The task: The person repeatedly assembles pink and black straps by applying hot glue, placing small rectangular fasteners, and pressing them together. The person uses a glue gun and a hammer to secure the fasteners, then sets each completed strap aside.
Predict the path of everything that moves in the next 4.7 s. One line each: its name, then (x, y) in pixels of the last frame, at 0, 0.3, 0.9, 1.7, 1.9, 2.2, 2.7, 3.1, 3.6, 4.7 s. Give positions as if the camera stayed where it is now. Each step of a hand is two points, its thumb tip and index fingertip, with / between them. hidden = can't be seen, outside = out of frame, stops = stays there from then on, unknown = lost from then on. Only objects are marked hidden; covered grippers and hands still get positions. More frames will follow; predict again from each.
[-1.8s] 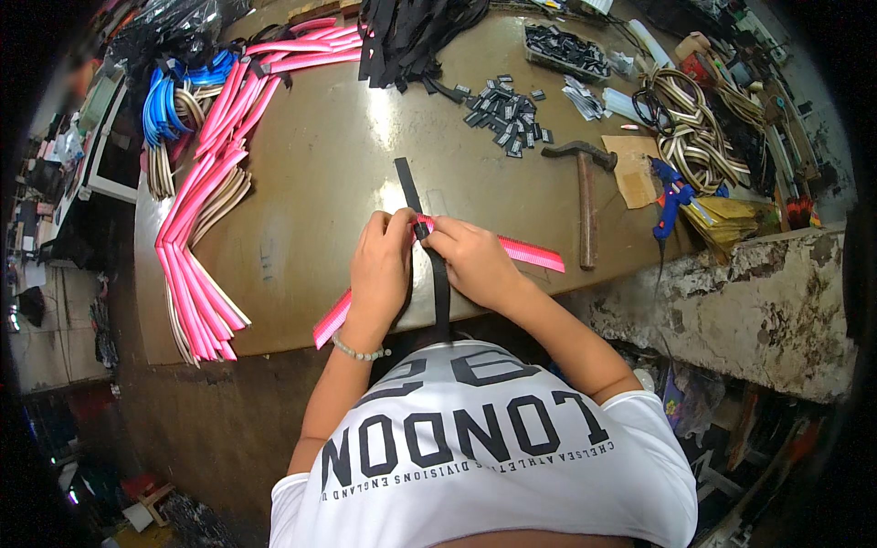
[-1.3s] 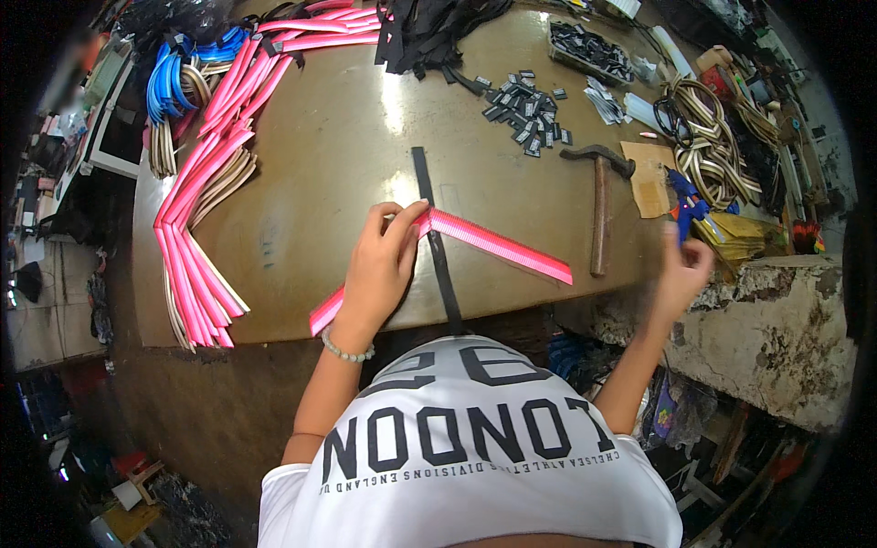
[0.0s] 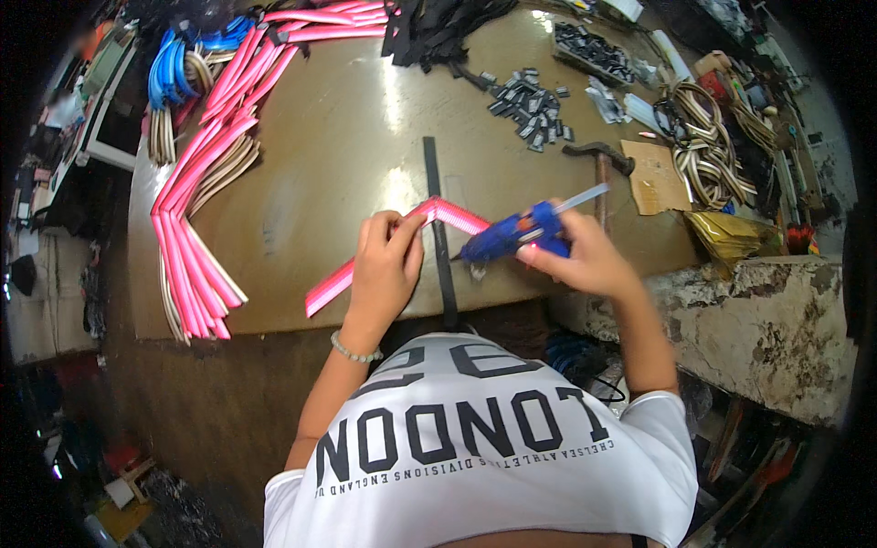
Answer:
black fabric strip: (440, 240) (440, 240) (440, 240) (440, 240) (440, 240) (440, 240) (440, 240) (440, 240) (440, 240) (463, 206)
blue hot glue gun: (521, 232) (692, 205) (689, 212) stops
small white label: hidden hidden hidden (449, 248) (458, 243) (450, 240) (443, 240) (434, 213) stops
left hand: (416, 237)/(420, 219) (413, 239)/(417, 221) (419, 240)/(420, 223) (435, 239)/(439, 225) (441, 239)/(440, 229) (434, 241)/(435, 231) (430, 243)/(428, 238) (425, 218)/(416, 216) (424, 217)/(418, 208) (428, 219)/(423, 211)
right hand: (537, 238)/(539, 209) (683, 201)/(686, 213) (600, 97)/(605, 102) (456, 237)/(450, 230) (458, 234)/(449, 227) (457, 244)/(450, 237) (450, 234)/(446, 235) (436, 209)/(449, 207) (462, 255)/(484, 244) (442, 190)/(436, 183)

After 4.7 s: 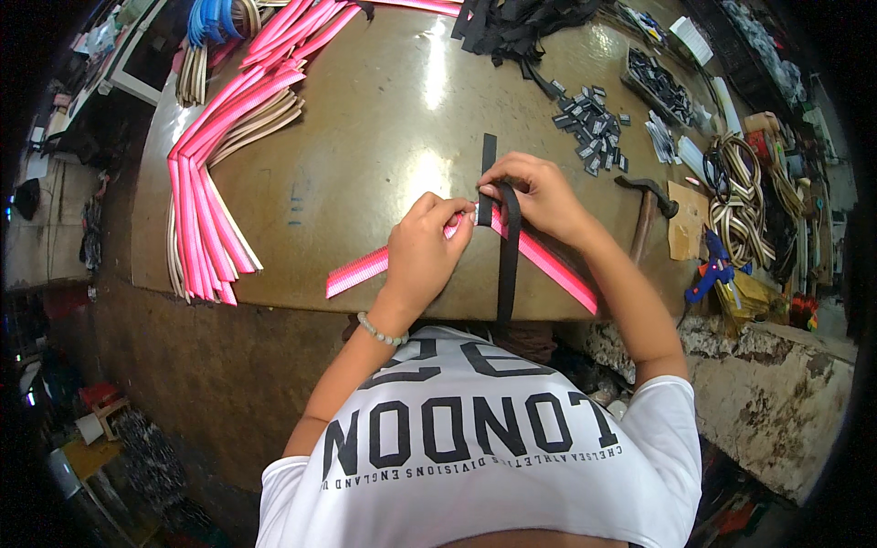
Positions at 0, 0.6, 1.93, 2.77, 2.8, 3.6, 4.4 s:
pink V-shaped strap: (493, 218) (495, 216) (505, 214) outside outside hidden hidden
black fabric strip: (508, 212) (491, 150) (495, 153) (362, 9) (362, 9) hidden hidden
claw hammer with wooden handle: (644, 223) (644, 223) (664, 246) (649, 238) (649, 238) (642, 250) (642, 250)
left hand: (472, 218)/(467, 209) (484, 220)/(484, 197) (490, 199)/(484, 200) (460, 30)/(444, 30) (459, 27)/(445, 29) (443, 298)/(432, 293) (445, 293)/(449, 254)
right hand: (490, 191)/(485, 182) (537, 117)/(548, 95) (655, 242)/(669, 239) (636, 244)/(654, 243) (636, 244)/(653, 242) (451, 73)/(453, 74) (701, 250)/(718, 270)

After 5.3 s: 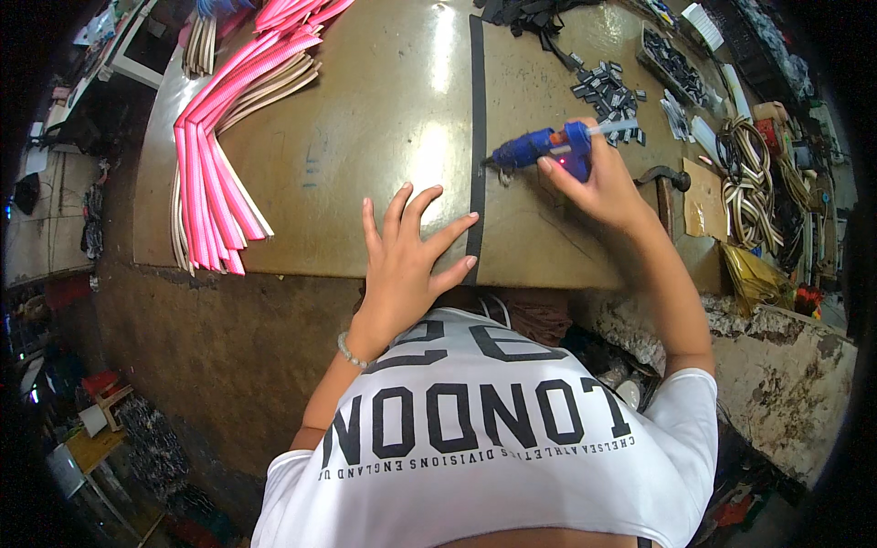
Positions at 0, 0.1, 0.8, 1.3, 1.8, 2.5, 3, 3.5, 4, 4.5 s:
blue hot glue gun: (545, 147) (545, 128) (715, 217) (718, 222) (718, 222) (718, 222) (724, 216) (547, 139) (539, 179) (728, 232)
pink V-shaped strap: hidden hidden (186, 131) (243, 67) (480, 158) (480, 161) (483, 163) (479, 163) stops
left hand: (466, 262)/(471, 220) (466, 261)/(471, 221) (194, 133)/(176, 136) (225, 92)/(227, 75) (461, 161)/(452, 155) (465, 181)/(482, 162) (469, 179)/(480, 160) (461, 178)/(462, 164) (460, 176)/(461, 164) (452, 171)/(451, 160)
right hand: (544, 165)/(561, 124) (542, 150)/(561, 112) (709, 235)/(706, 256) (608, 138)/(602, 91) (501, 165)/(505, 150) (511, 187)/(508, 171) (711, 201)/(731, 208) (559, 156)/(583, 121) (540, 200)/(562, 157) (715, 233)/(714, 262)

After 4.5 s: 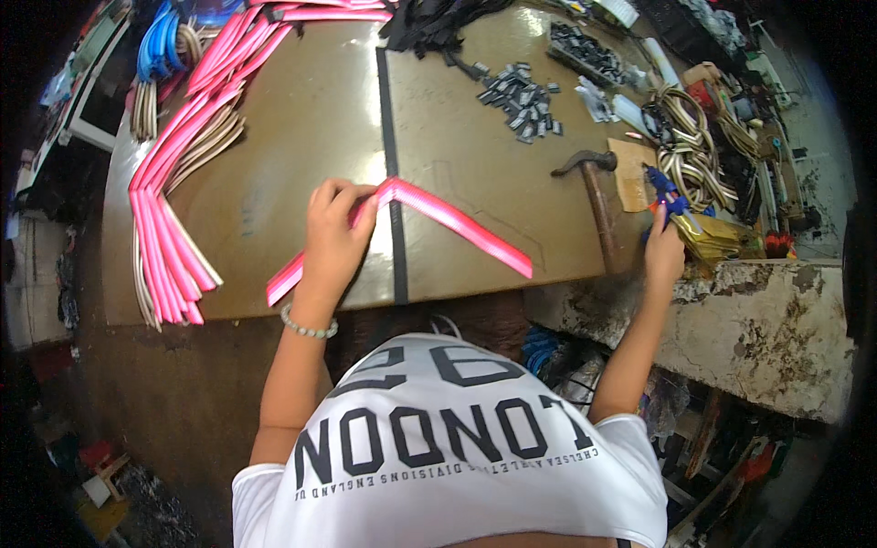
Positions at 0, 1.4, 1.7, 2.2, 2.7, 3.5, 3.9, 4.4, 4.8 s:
claw hammer with wooden handle: (596, 201) (596, 201) (596, 201) (596, 201) (596, 201) (596, 201) (596, 201) (589, 186) (437, 204)
black fabric strip: (391, 164) (391, 164) (391, 164) (391, 164) (389, 168) (388, 151) (378, 126) (394, 124) (394, 124)
pink V-shaped strap: (392, 188) (398, 197) (398, 197) (397, 191) (397, 192) (406, 196) (381, 200) (398, 198) (394, 205)
small black label: hidden (402, 180) (402, 170) (430, 139) stops
left hand: (372, 200)/(371, 189) (400, 193)/(398, 193) (384, 176)/(386, 178) (381, 197)/(370, 183) (387, 196)/(378, 187) (389, 200)/(382, 191) (390, 198)/(388, 183) (359, 221)/(360, 209) (376, 223)/(375, 214)
right hand: (658, 204)/(664, 232) (410, 187)/(406, 174) (419, 173)/(417, 165) (443, 197)/(436, 176) (397, 307)/(381, 273) (400, 176)/(404, 168) (417, 202)/(406, 185) (570, 190)/(591, 181) (444, 223)/(464, 218)

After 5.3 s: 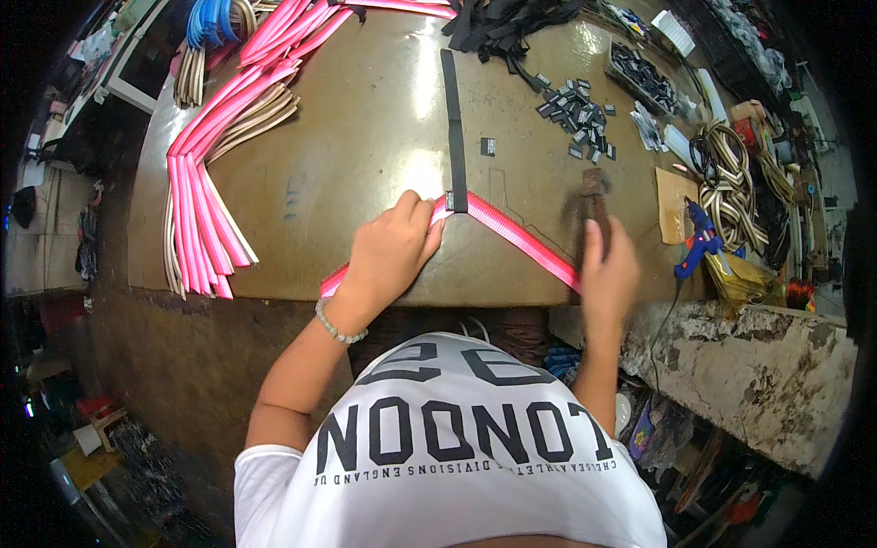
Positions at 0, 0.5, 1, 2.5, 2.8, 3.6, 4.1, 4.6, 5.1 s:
blue hot glue gun: (702, 238) (702, 238) (702, 238) (702, 238) (702, 238) (582, 192) (530, 204) (688, 229) (650, 235)
claw hammer with wooden handle: (596, 219) (625, 225) stops
black fabric strip: (455, 133) (468, 115) (492, 143) (460, 226) (462, 238) stops
pink V-shaped strap: (465, 201) (441, 173) (478, 221) (463, 208) stops
left hand: (439, 229)/(429, 212) (453, 218)/(457, 216) (454, 216)/(451, 207) (440, 212)/(458, 186) (442, 214)/(456, 202) (447, 233)/(450, 221) (448, 229)/(447, 213) (441, 233)/(443, 218) (440, 229)/(441, 217)
right hand: (590, 231)/(605, 221) (445, 185)/(447, 192) (463, 205)/(455, 161) (480, 255)/(469, 244) (485, 296)/(473, 287) (598, 209)/(616, 179) (523, 224)/(542, 187) (674, 233)/(684, 237) (663, 149)/(666, 146)

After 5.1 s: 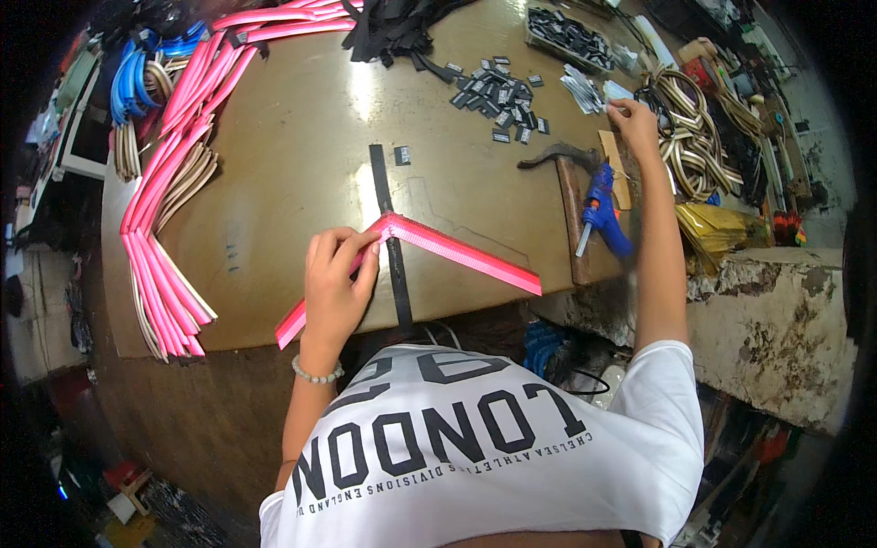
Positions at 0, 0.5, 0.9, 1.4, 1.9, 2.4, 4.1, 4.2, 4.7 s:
small white label: hidden (599, 103) (586, 91) (423, 254) (419, 264) (408, 257) (397, 226) (395, 225) (393, 219)
left hand: (373, 250)/(372, 238) (377, 250)/(378, 236) (371, 244)/(368, 221) (406, 263)/(411, 255) (411, 269)/(417, 256) (388, 260)/(391, 240) (387, 224)/(365, 224) (384, 228)/(366, 224) (383, 241)/(379, 229)
right hand: (608, 108)/(612, 104) (603, 105)/(609, 103) (594, 109)/(591, 111) (461, 243)/(440, 227) (422, 251)/(403, 229) (421, 259)/(413, 253) (401, 227)/(419, 232) stops

